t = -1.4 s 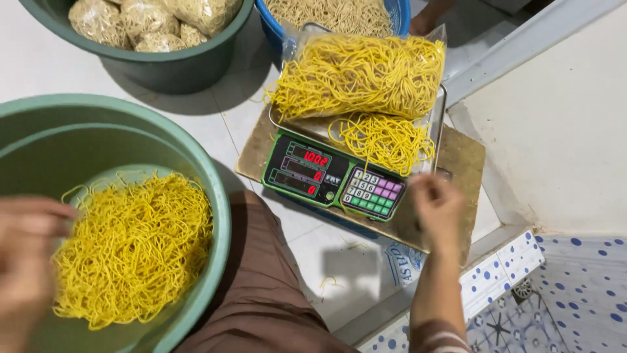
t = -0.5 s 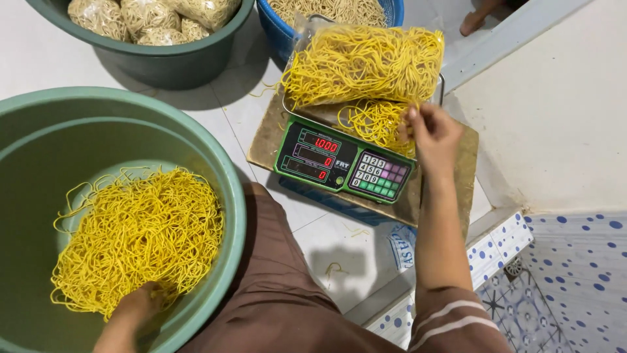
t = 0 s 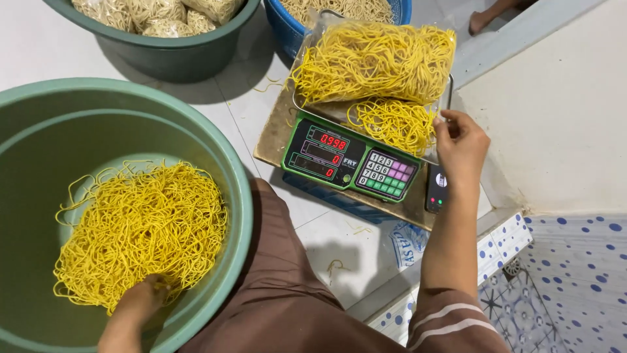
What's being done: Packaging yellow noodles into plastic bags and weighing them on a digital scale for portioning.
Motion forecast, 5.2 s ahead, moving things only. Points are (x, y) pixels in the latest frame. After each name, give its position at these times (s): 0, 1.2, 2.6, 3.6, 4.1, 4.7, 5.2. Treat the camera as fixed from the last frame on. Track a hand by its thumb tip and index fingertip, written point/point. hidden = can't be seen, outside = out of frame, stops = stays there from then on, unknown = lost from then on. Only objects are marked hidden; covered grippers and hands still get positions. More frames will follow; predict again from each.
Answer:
clear plastic bag of yellow noodles: (373, 62) (373, 62) (200, 132) (141, 289) (148, 282) (153, 291) (139, 312)
handful of loose yellow noodles: (394, 124) (368, 111) (428, 76) (134, 280) hidden hidden hidden
left hand: (167, 287)/(164, 280) (167, 238)/(157, 225) outside (109, 262)/(115, 256) (119, 274)/(127, 273) (101, 289)/(107, 282) (78, 322)/(86, 313)
right hand: (439, 121)/(439, 114) (369, 113)/(389, 102) (446, 60)/(434, 53) (162, 287)/(133, 273) (141, 295)/(142, 291) (129, 304)/(111, 299) (139, 304)/(107, 299)

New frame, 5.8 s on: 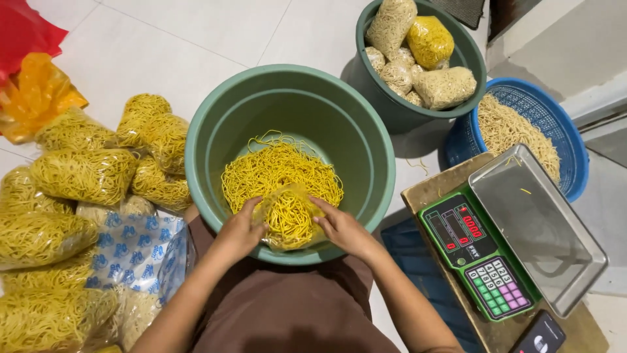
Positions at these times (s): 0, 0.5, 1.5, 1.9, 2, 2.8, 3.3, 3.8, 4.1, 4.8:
clear plastic bag of yellow noodles: (288, 217) (298, 213) (285, 213) (291, 215) (291, 216) (280, 210) (283, 207) (279, 215) (283, 213) (274, 211)
left hand: (267, 231)/(263, 202) (271, 232)/(279, 195) (258, 223)/(266, 192) (259, 226)/(268, 198) (259, 227)/(266, 196) (281, 242)/(274, 239) (297, 216)/(286, 227) (291, 219)/(281, 224) (287, 237)/(281, 236) (229, 222)/(247, 221)
right hand: (317, 219)/(306, 197) (288, 242)/(294, 242) (279, 229)/(284, 241) (332, 241)/(320, 220) (333, 244)/(315, 220) (295, 235)/(304, 235) (287, 224)/(292, 223) (273, 229)/(275, 227) (293, 233)/(291, 232) (305, 235)/(306, 232)

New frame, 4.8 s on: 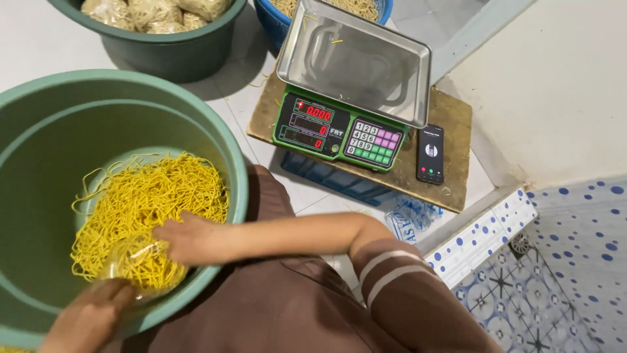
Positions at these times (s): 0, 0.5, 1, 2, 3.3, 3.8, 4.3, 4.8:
clear plastic bag of yellow noodles: (144, 265) (105, 283) outside outside outside (147, 350) outside (121, 350)
left hand: (115, 313)/(134, 293) (73, 328)/(43, 340) outside (62, 345)/outside outside outside outside outside/(102, 351)
right hand: (190, 260)/(187, 257) (156, 265)/(163, 230) outside/(168, 340) outside/(8, 350) outside/(126, 333) (125, 339)/(153, 316) outside outside

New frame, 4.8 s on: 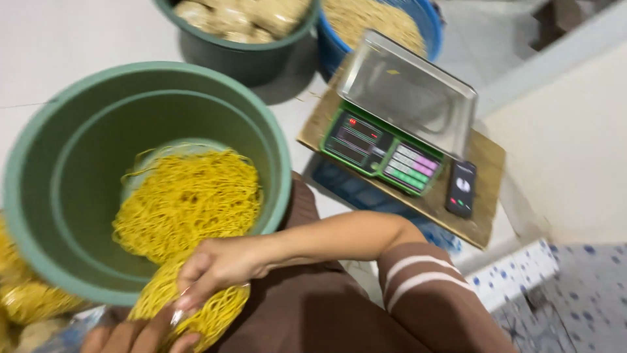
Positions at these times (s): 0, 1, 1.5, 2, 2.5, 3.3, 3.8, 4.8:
clear plastic bag of yellow noodles: (191, 302) (174, 313) (167, 318) (176, 320) (169, 315) (168, 312) (171, 322) (160, 331)
left hand: (206, 323)/(172, 301) (170, 317)/(172, 313) outside/(46, 317) (153, 327)/(166, 318) (159, 335)/(180, 322) (134, 313)/(111, 266) (184, 294)/(190, 283) (164, 296)/(176, 301)
right hand: (185, 307)/(184, 310) (168, 301)/(158, 298) (173, 293)/(172, 302) (170, 300)/(167, 306) (160, 285)/(169, 295) (149, 276)/(153, 282) (137, 329)/(141, 327) (183, 279)/(181, 277)

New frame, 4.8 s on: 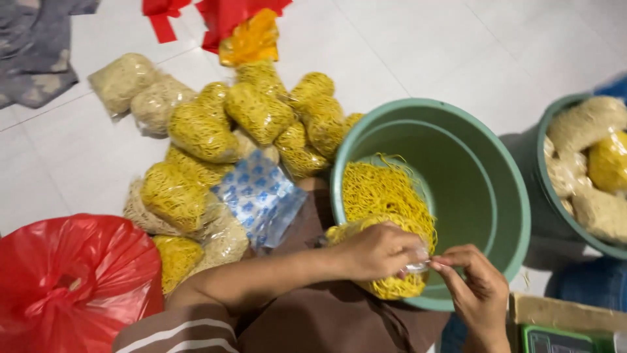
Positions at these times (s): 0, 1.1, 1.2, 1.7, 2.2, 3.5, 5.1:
clear plastic bag of yellow noodles: (382, 260) (379, 265) (378, 264) (375, 260) (372, 261) (378, 257) (381, 233)
left hand: (423, 257)/(414, 265) (412, 265)/(409, 271) (410, 261)/(407, 270) (407, 249)/(400, 254) (411, 255)/(408, 253) (382, 246)/(360, 244) (384, 233)/(374, 242)
right hand: (433, 264)/(434, 262) (413, 256)/(410, 258) (408, 253)/(404, 253) (410, 269)/(408, 254) (409, 266)/(410, 279) (406, 277)/(424, 300) (416, 255)/(428, 275)

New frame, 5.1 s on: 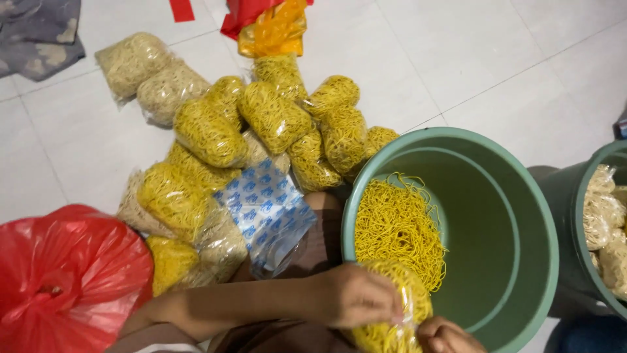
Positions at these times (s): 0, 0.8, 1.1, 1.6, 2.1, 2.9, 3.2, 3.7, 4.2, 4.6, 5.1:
clear plastic bag of yellow noodles: (392, 306) (373, 325) (375, 328) (371, 329) (370, 336) (373, 326) (373, 325) (373, 325) (377, 321) (387, 326) (402, 329)
left hand: (397, 320)/(384, 323) (386, 337)/(389, 330) (403, 340)/(420, 339) (409, 336)/(420, 332) (415, 349)/(405, 338) (417, 343)/(427, 343) (410, 334)/(421, 337) outside/(424, 347) (429, 352)/(434, 341) (427, 344)/(429, 330) (427, 330)/(423, 329)
right hand: (429, 339)/outside (413, 351)/outside (437, 346)/outside (404, 331)/(416, 336) (423, 332)/(426, 328) (425, 325)/(429, 316) (414, 344)/(423, 322) (422, 336)/(430, 325) (435, 330)/(431, 324) (429, 339)/(425, 329) (400, 332)/(414, 327)

